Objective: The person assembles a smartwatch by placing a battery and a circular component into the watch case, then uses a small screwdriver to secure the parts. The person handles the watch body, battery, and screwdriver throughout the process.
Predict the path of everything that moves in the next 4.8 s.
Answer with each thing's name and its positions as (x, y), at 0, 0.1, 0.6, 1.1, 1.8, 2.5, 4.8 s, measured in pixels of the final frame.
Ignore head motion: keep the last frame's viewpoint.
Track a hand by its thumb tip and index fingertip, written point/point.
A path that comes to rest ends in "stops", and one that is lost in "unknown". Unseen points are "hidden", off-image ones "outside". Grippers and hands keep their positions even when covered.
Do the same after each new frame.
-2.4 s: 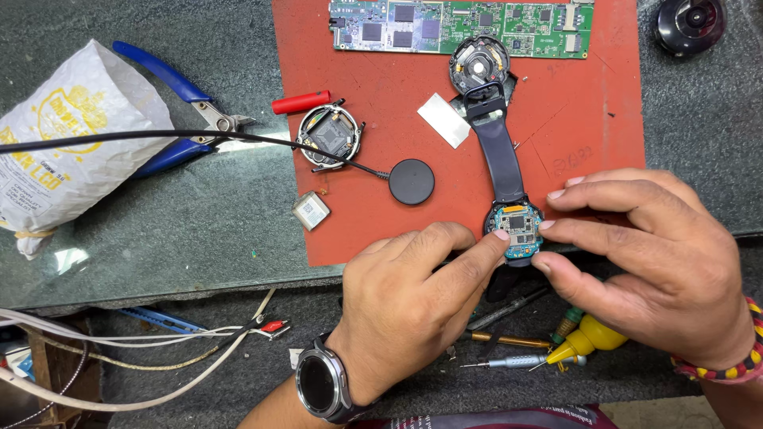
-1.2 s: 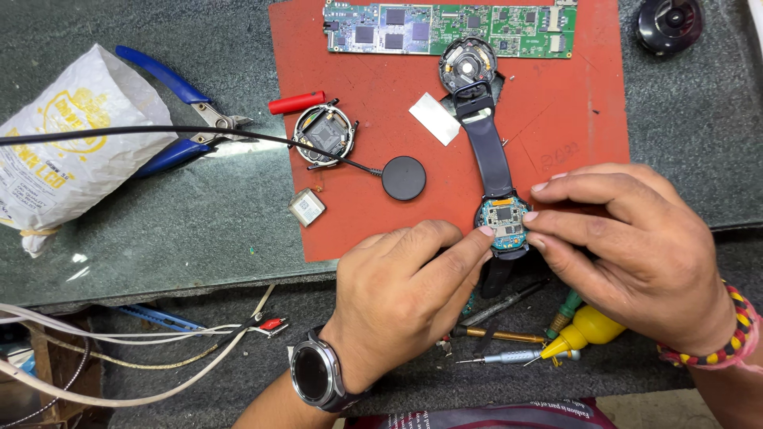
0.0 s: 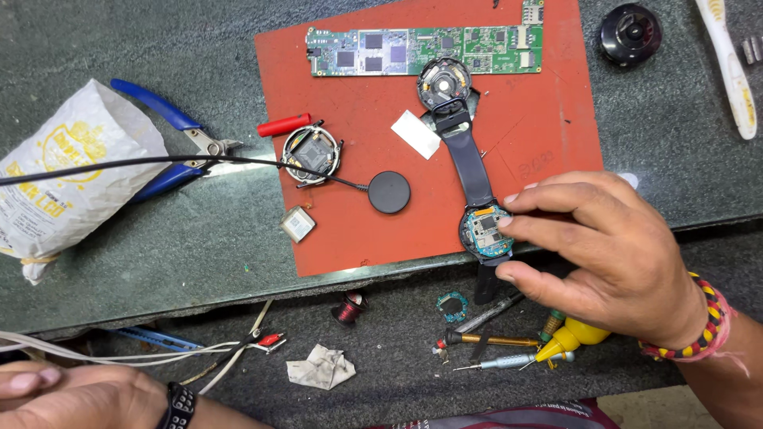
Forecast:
smartwatch with white strap: hidden hidden hidden (106, 352) (311, 306) (304, 312) hidden
left hand: outside/(56, 393) outside/(48, 389) outside/(12, 380) (57, 381)/(77, 321) (282, 273)/(281, 250) (309, 275)/(305, 248) unknown
right hand: (506, 275)/(511, 227) (508, 275)/(512, 224) (535, 244)/(523, 204) (533, 247)/(527, 215) (527, 238)/(525, 209) (528, 240)/(520, 215) (521, 233)/(516, 206)

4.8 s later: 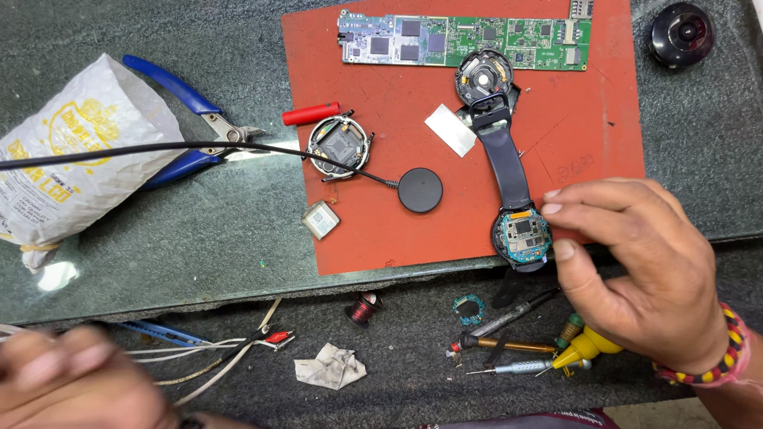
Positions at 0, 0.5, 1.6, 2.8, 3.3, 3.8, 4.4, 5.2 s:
right hand: (556, 239)/(555, 212) (552, 249)/(537, 211) (521, 271)/(546, 220) (558, 257)/(543, 219) (527, 271)/(545, 221) (513, 268)/(540, 223) (514, 262)/(538, 226) (541, 254)/(557, 244)

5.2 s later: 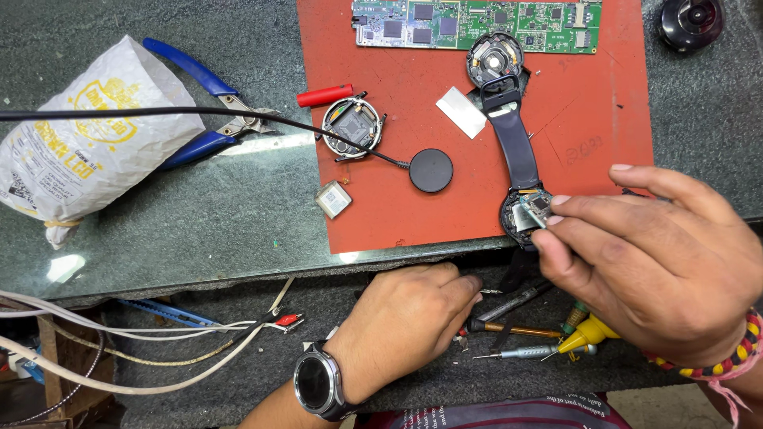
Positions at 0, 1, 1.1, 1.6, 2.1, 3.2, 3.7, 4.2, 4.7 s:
teal circuit board with exposed chips and plain back: (539, 210) (635, 152) stops
teal circuit board with black center: hidden (508, 304) (509, 306) (524, 275) (528, 216) stops
left hand: (473, 306)/(471, 295) (483, 320)/(495, 291) (484, 323)/(496, 293) (480, 305)/(484, 263) (479, 313)/(496, 287) (479, 313)/(498, 287) (515, 290)/(508, 230) (521, 296)/(510, 226) (519, 294)/(509, 229)
right hand: (543, 234)/(559, 223) (530, 333)/(528, 308) (534, 333)/(524, 312) (550, 316)/(544, 287) (541, 258)/(539, 234) (536, 256)/(537, 216) (553, 234)/(558, 204) (570, 212)/(578, 190) (566, 220)/(568, 198)

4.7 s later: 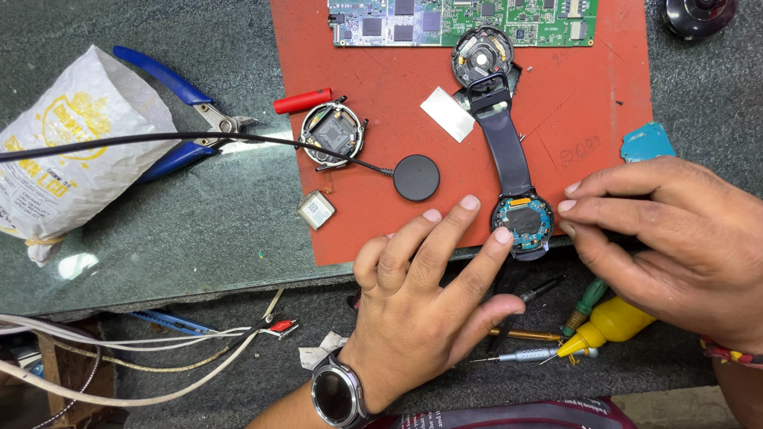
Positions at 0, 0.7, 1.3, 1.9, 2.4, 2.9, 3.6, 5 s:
left hand: (518, 306)/(507, 239) (517, 302)/(520, 254) (517, 303)/(519, 251) (516, 301)/(519, 249) (515, 297)/(514, 244) (515, 300)/(506, 239) (516, 301)/(507, 239) (515, 301)/(512, 243)
right hand: (570, 226)/(572, 204) (575, 237)/(558, 213) (559, 240)/(563, 213) (580, 233)/(566, 217) (573, 239)/(558, 215) (569, 240)/(558, 223) (566, 233)/(561, 222) (532, 254)/(533, 217)

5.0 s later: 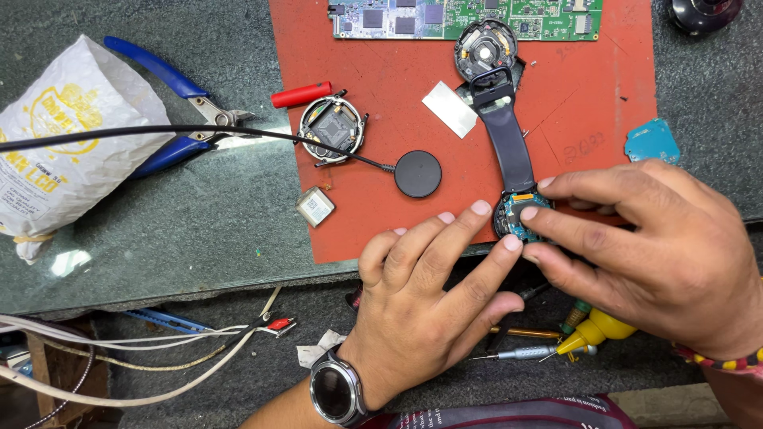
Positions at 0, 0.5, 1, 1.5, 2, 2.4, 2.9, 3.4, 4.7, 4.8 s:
left hand: (517, 301)/(514, 243) (517, 304)/(515, 243) (520, 302)/(517, 238) (521, 302)/(509, 239) (519, 301)/(509, 230) (525, 302)/(512, 224) (527, 299)/(515, 221) (521, 271)/(514, 216) (506, 256)/(510, 217) (506, 256)/(510, 217)
right hand: (533, 254)/(535, 216) (540, 259)/(533, 228) (538, 249)/(545, 204) (544, 252)/(555, 217) (553, 250)/(544, 213) (561, 235)/(549, 211) (568, 221)/(562, 197) (567, 225)/(571, 209) (744, 217)/(722, 220) (742, 214)/(719, 220)

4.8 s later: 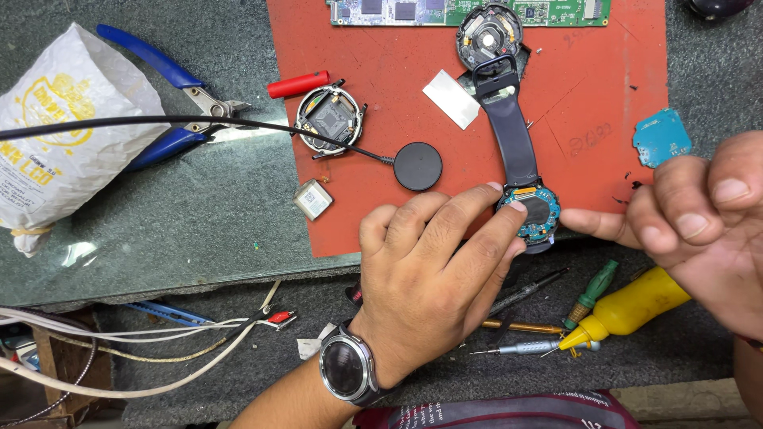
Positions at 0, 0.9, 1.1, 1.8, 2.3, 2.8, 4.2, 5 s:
left hand: (513, 246)/(518, 206) (526, 245)/(518, 204) (527, 243)/(521, 203) (523, 245)/(521, 208) (514, 242)/(521, 205) (499, 239)/(523, 204) (513, 242)/(524, 202) (520, 247)/(531, 207)
right hand: outside/(738, 211) (746, 217)/(695, 212) (714, 227)/(679, 221) (686, 255)/(662, 228) (633, 249)/(652, 223) (566, 227)/(561, 209) (568, 227)/(566, 206) (570, 225)/(570, 209)

